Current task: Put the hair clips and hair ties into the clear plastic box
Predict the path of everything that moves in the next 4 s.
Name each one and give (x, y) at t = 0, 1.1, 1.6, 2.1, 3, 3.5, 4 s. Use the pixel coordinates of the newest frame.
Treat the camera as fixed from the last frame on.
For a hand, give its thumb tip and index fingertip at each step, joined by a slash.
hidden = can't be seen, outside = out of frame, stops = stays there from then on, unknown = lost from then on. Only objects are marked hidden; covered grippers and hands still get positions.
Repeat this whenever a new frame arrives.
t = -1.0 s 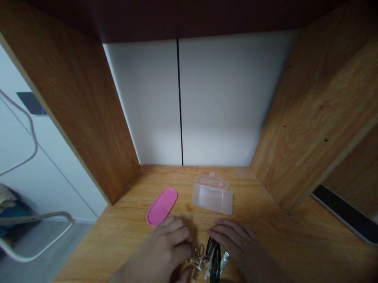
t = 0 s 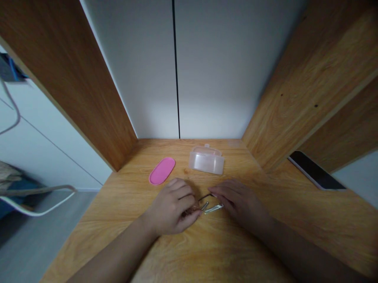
black snap hair clip: (204, 197) (199, 185) (196, 183) (185, 174) (190, 178) (191, 177) (190, 175)
black snap hair clip: hidden (218, 194) (217, 193) (210, 189) (211, 186) (224, 190) (220, 176)
gold bow hair clip: (197, 207) (189, 213) stops
left hand: (200, 212)/(196, 210) (189, 192)/(193, 189) (182, 185)/(192, 181) (186, 184)/(185, 183) (186, 186)/(185, 186) (187, 187)/(188, 185) (189, 187)/(189, 186)
right hand: (217, 195)/(210, 192) (221, 193)/(210, 181) (224, 192)/(213, 190) (221, 201)/(214, 199) (221, 191)/(219, 188) (225, 188)/(223, 186) (221, 184)/(221, 170)

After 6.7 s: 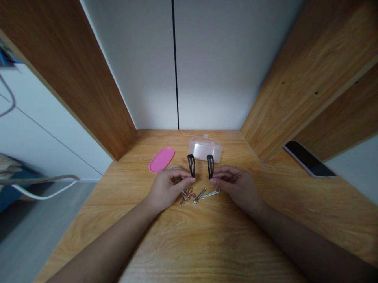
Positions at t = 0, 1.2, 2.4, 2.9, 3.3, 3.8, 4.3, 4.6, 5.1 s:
black snap hair clip: (191, 165) (199, 172) (195, 166) (184, 157) (180, 155) (185, 159) (189, 159) (188, 164) (191, 166)
black snap hair clip: (210, 166) (209, 176) (200, 166) (189, 157) (184, 154) (189, 161) (191, 162) (190, 165) (194, 166)
clear plastic box with hinged lid: (205, 149) (205, 149) (205, 149) (206, 150) (205, 154) (200, 160) (200, 161) (198, 161) (197, 159)
left hand: (194, 179)/(194, 181) (199, 186)/(198, 187) (191, 177)/(191, 180) (184, 170)/(184, 172) (179, 166)/(179, 170) (179, 169)/(179, 170) (180, 166)/(182, 165) (178, 165)/(183, 161) (182, 171)/(186, 165)
right hand: (210, 181)/(213, 174) (206, 190)/(210, 189) (218, 173)/(215, 163) (218, 166)/(222, 146) (217, 169)/(217, 157) (219, 171)/(211, 169) (217, 176)/(210, 172) (216, 179)/(208, 173) (215, 174)/(214, 164)

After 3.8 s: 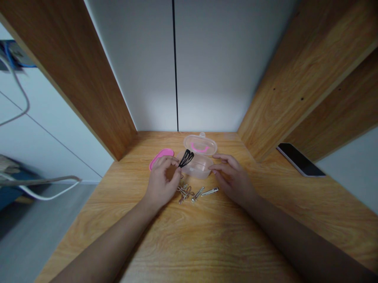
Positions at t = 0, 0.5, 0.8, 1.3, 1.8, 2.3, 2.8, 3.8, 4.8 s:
black snap hair clip: (185, 158) (188, 158) (187, 162) (191, 164) stops
silver metal hair clip: (198, 194) (198, 194) (198, 194) (198, 194) (198, 194) (198, 194) (197, 195) (199, 186) (182, 172)
left hand: (178, 168)/(179, 170) (180, 166)/(182, 165) (178, 164)/(182, 160) (182, 171)/(185, 165) (184, 171)/(186, 170) (181, 168)/(181, 166) (183, 170)/(184, 164) (195, 186)/(196, 176) (185, 172)/(182, 171)
right hand: (216, 171)/(209, 169) (215, 175)/(207, 171) (213, 178)/(206, 172) (213, 174)/(212, 164) (214, 172)/(211, 164) (209, 183)/(204, 182) (201, 201)/(194, 195) (207, 188)/(205, 188) (205, 186)/(208, 190)

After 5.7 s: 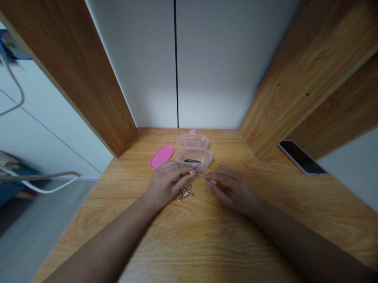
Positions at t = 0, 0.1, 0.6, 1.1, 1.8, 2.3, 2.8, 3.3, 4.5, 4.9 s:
silver metal hair clip: (192, 172) (192, 170) (193, 169) (196, 167) (199, 173) (186, 162) (183, 159) (194, 170) (188, 160) (191, 162)
silver metal hair clip: (210, 180) (208, 179) (210, 179) (212, 172) (209, 173) (197, 162) (194, 158) (204, 168) (206, 162) (204, 163)
left hand: (191, 176)/(194, 171) (190, 176)/(198, 166) (195, 175)/(196, 177) (200, 176)/(200, 178) (207, 186)/(205, 184) (199, 173)/(195, 173) (195, 169)/(193, 170) (205, 179)/(201, 183) (194, 171)/(193, 179) (193, 174)/(191, 185)
right hand: (211, 184)/(203, 178) (212, 183)/(203, 176) (212, 181)/(206, 175) (208, 181)/(207, 166) (204, 181)/(207, 184) unknown

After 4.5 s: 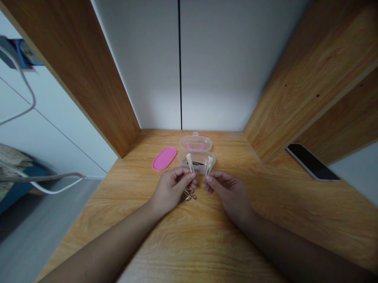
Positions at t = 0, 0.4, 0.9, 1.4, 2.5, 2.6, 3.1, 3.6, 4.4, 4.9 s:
silver metal hair clip: (190, 163) (194, 165) (195, 168) (196, 171) (192, 171) (189, 165) (184, 160) (188, 163) (192, 164) (192, 164)
silver metal hair clip: (209, 165) (207, 166) (205, 167) (199, 171) (208, 172) (213, 167) (210, 159) (204, 161) (199, 163) (199, 163)
gold bow hair clip: (185, 189) (185, 189) (185, 189) (185, 189) (185, 189) (185, 189) (185, 189) (185, 189) (186, 194) (191, 184)
left hand: (196, 174)/(195, 182) (195, 177)/(194, 188) (200, 181)/(198, 189) (201, 184)/(200, 190) (196, 182)/(192, 190) (190, 176)/(187, 186) (181, 166)/(179, 177) (180, 164)/(180, 173) (184, 196)/(185, 197) (186, 187)/(189, 187)
right hand: (206, 178)/(205, 180) (205, 178)/(205, 182) (204, 180)/(203, 183) (202, 183)/(200, 185) (206, 181)/(206, 184) (210, 176)/(210, 178) (218, 166)/(215, 164) (217, 167)/(217, 162) (193, 205)/(191, 193) (194, 204)/(196, 198)

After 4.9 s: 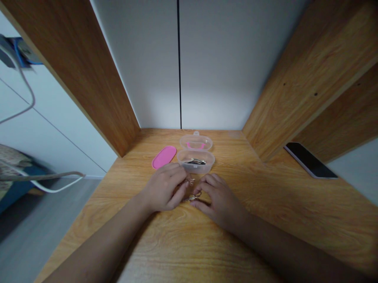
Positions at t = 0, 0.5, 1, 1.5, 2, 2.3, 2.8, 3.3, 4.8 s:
gold bow hair clip: (190, 182) (189, 167) (191, 166) (194, 171) (192, 171) (190, 170) (193, 171) (192, 165) (190, 163)
gold bow hair clip: (195, 196) (195, 197) (203, 187) (204, 180) (211, 173) (213, 173) (213, 166) (205, 165) (208, 161)
left hand: (186, 185)/(188, 185) (184, 173)/(189, 170) (192, 176)/(194, 175) (196, 182)/(195, 180) (197, 179)/(197, 177) (197, 180)/(195, 177) (198, 184)/(195, 180) (197, 175)/(195, 177) (193, 171)/(197, 179)
right hand: (193, 203)/(195, 196) (196, 198)/(195, 200) (203, 187)/(203, 188) (201, 183)/(202, 179) (212, 173)/(211, 169) (206, 177)/(210, 165) (214, 170)/(209, 173) (206, 176)/(202, 173) (208, 173)/(201, 177)

